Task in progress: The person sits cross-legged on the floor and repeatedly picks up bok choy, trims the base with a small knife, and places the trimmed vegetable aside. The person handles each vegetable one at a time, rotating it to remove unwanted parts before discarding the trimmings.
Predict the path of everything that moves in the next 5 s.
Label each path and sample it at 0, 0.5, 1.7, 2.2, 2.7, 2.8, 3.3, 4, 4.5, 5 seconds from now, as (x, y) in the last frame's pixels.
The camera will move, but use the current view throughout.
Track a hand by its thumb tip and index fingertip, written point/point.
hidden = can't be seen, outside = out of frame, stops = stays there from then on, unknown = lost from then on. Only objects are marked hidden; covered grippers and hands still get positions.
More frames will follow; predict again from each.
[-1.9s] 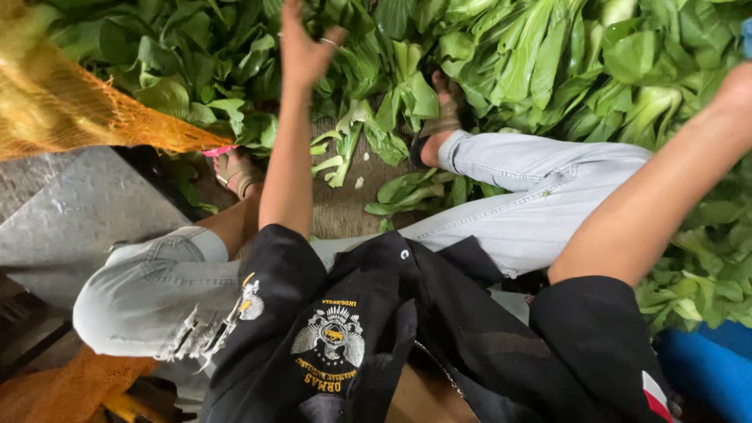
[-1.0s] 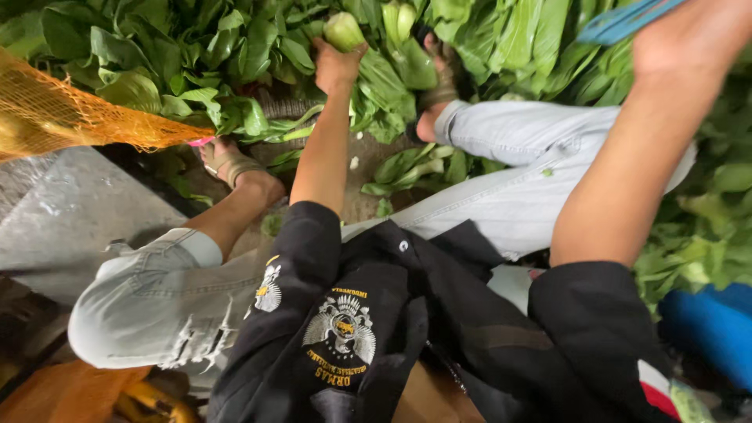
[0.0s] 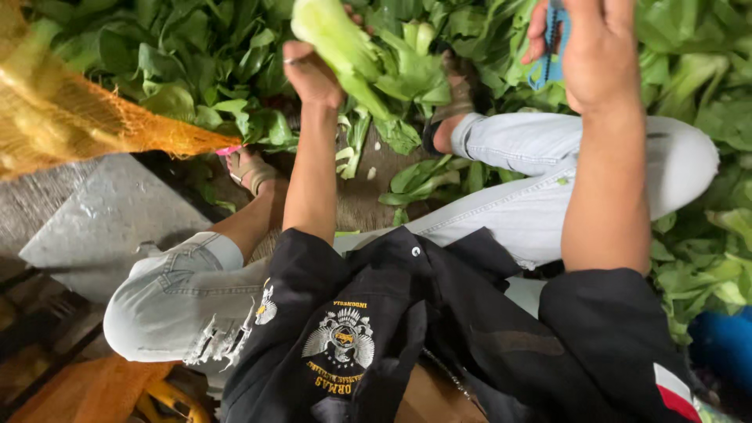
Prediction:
blue-handled knife: (550, 45) (473, 25) (424, 24) (439, 6) (403, 23) (400, 24) (404, 22) (381, 26) outside (399, 30)
bok choy head: (335, 41) (375, 34) (373, 42) (361, 30) (372, 10) (372, 8) (363, 16) (300, 19) (335, 50) (343, 8)
left hand: (308, 41)/(333, 7) (326, 42)/outside (404, 87)/(383, 8) (376, 49)/outside (385, 51)/outside (390, 50)/outside (383, 63)/outside (331, 63)/outside (359, 94)/(348, 14) (384, 44)/outside
right hand: outside/(549, 10) (428, 59)/(455, 12) (406, 57)/(402, 68) (416, 28)/(411, 30) (417, 39)/(428, 19) (414, 42)/(420, 20) (417, 40)/(419, 26) (396, 46)/(404, 21) (442, 2)/outside (416, 46)/(419, 21)

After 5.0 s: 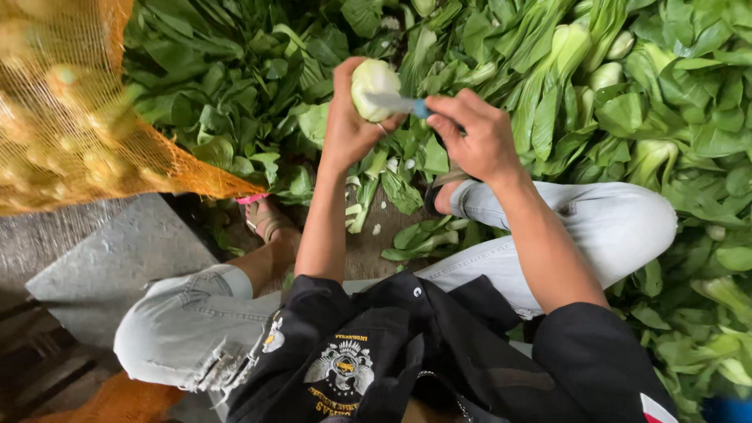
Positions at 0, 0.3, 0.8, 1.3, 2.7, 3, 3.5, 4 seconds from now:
blue-handled knife: (416, 107) (414, 113) (440, 84) (413, 113) (452, 96) (479, 136) (537, 124) (636, 108)
bok choy head: (374, 90) (386, 97) (379, 93) (388, 98) (414, 111) (489, 72) (568, 72) hidden
left hand: (402, 118)/(366, 61) (402, 128)/(381, 72) (392, 125)/(367, 62) (400, 130)/(381, 71) (344, 87)/(375, 70) (367, 112)/(356, 100) (313, 109)/(292, 87) (337, 139)/(305, 99)
right hand: (428, 119)/(432, 102) (424, 128)/(425, 110) (456, 94)/(455, 90) (422, 123)/(424, 110) (416, 134)/(431, 90) (526, 84)/(511, 92) (611, 90)/(581, 89) (701, 90)/(686, 99)

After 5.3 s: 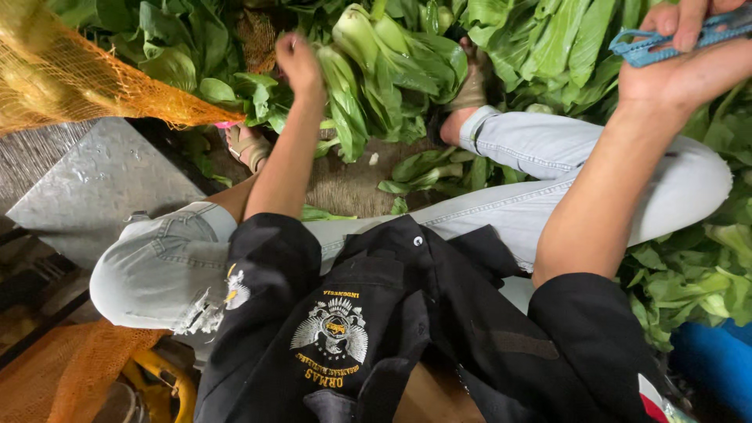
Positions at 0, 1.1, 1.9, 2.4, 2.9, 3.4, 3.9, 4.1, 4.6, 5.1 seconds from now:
blue-handled knife: (664, 43) (460, 26) outside outside (416, 19) (402, 25) outside (440, 1) outside (751, 30)
bok choy head: (370, 49) (385, 4) (420, 41) (389, 5) outside (358, 7) (355, 20) (407, 40) (405, 26) hidden
left hand: (302, 19)/(301, 17) (419, 43)/outside (413, 68)/(408, 5) (410, 38)/outside (401, 28)/outside (386, 22)/outside (399, 50)/outside (411, 69)/outside (422, 75)/outside (319, 2)/outside
right hand: outside/(720, 21) (461, 26)/(486, 28) outside outside (431, 36)/(452, 36) (417, 46)/(437, 40) outside/(474, 6) (412, 75)/(439, 3) (434, 30)/(422, 20) outside

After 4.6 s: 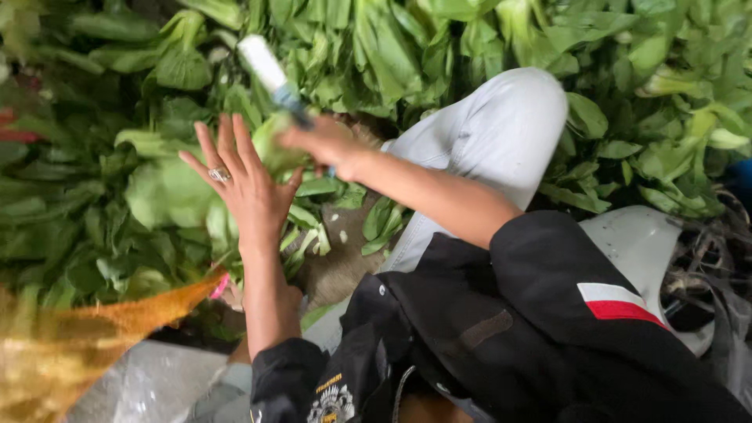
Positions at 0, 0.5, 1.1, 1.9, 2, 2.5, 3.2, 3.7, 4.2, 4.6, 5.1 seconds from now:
blue-handled knife: (286, 96) outside (337, 44) (275, 140) (276, 143) (287, 103) (279, 110) (264, 144) (260, 150) (265, 132) (283, 84)
bok choy head: (280, 193) (280, 193) (212, 176) (163, 180) (168, 184) (168, 206) (95, 195) (109, 197) (123, 194) (159, 182) (140, 208)
left hand: (297, 167)/(237, 119) (217, 168)/(208, 172) (274, 162)/(238, 146) (290, 159)/(228, 121) (288, 157)/(232, 125) (295, 175)/(248, 136) (247, 152)/(171, 123) (248, 140)/(173, 143) (257, 147)/(181, 144) (266, 148)/(198, 144) (269, 149)/(213, 128)
right hand: (287, 134)/(284, 130) outside (343, 19)/(335, 71) (281, 148)/(320, 127) (282, 150)/(323, 127) (288, 99)/(332, 92) (291, 110)/(311, 115) (272, 151)/(313, 137) (264, 160)/(313, 143) (269, 139)/(311, 122) (294, 118)/(275, 102)

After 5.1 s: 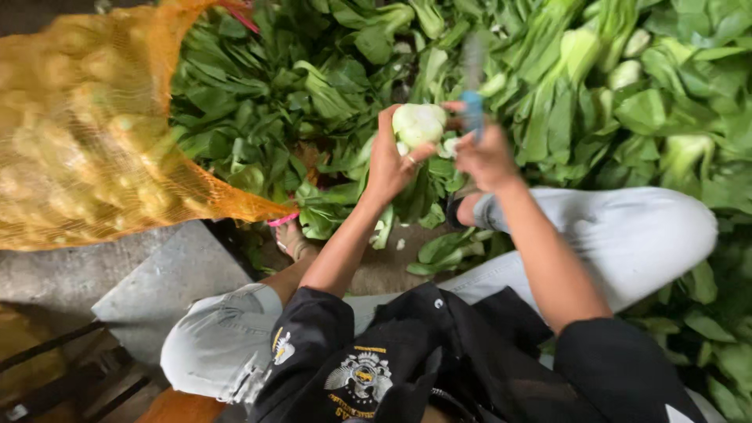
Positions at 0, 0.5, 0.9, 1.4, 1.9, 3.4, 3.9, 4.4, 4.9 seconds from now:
blue-handled knife: (472, 103) (500, 108) (568, 110) hidden hidden (466, 133) (478, 92) (441, 132) (495, 91)
bok choy head: (418, 126) (459, 119) (501, 93) hidden hidden hidden hidden hidden hidden
bok choy head: hidden (414, 163) (414, 163) (414, 163) (414, 163) (451, 171) (428, 128) (419, 122) (418, 135)
left hand: (437, 143)/(404, 103) (382, 159)/(369, 150) (384, 158)/(383, 143) (376, 197)/(364, 169) (383, 187)/(378, 178) (446, 195)/(455, 155) (442, 145)/(422, 100) (433, 143)/(413, 99) (437, 149)/(419, 107)
right hand: (465, 132)/(451, 112) (445, 147)/(480, 92) (525, 102)/(521, 107) outside/(722, 94) unknown

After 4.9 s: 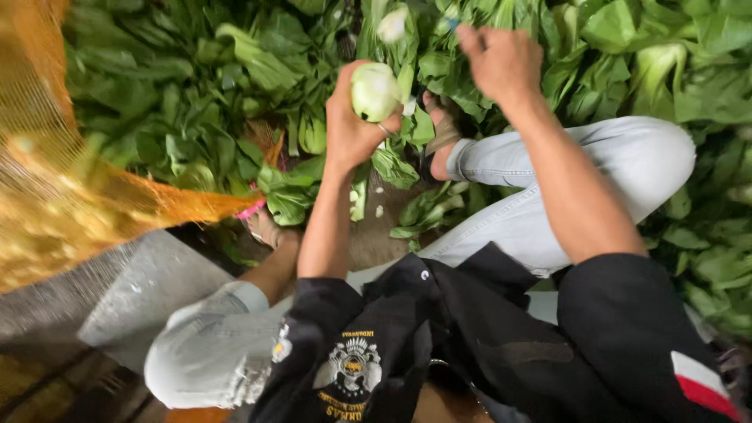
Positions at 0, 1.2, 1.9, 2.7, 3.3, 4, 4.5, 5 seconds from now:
blue-handled knife: (454, 24) (401, 107) outside outside outside outside outside outside
bok choy head: (374, 92) (384, 136) hidden hidden hidden hidden hidden hidden
small bok choy head: hidden hidden hidden hidden hidden hidden (308, 84) (288, 79)
loose bok choy leaf: hidden (351, 100) (360, 210) stops
left hand: (397, 106)/(368, 59) (365, 94)/(369, 91) (328, 109)/(323, 102) (264, 41)/(249, 80) (246, 55)/(255, 81) (235, 77)/(233, 80) (246, 99)/(260, 91) (297, 73)/(266, 57)
right hand: (456, 34)/(474, 61) (399, 169)/(382, 118) outside outside outside outside outside outside

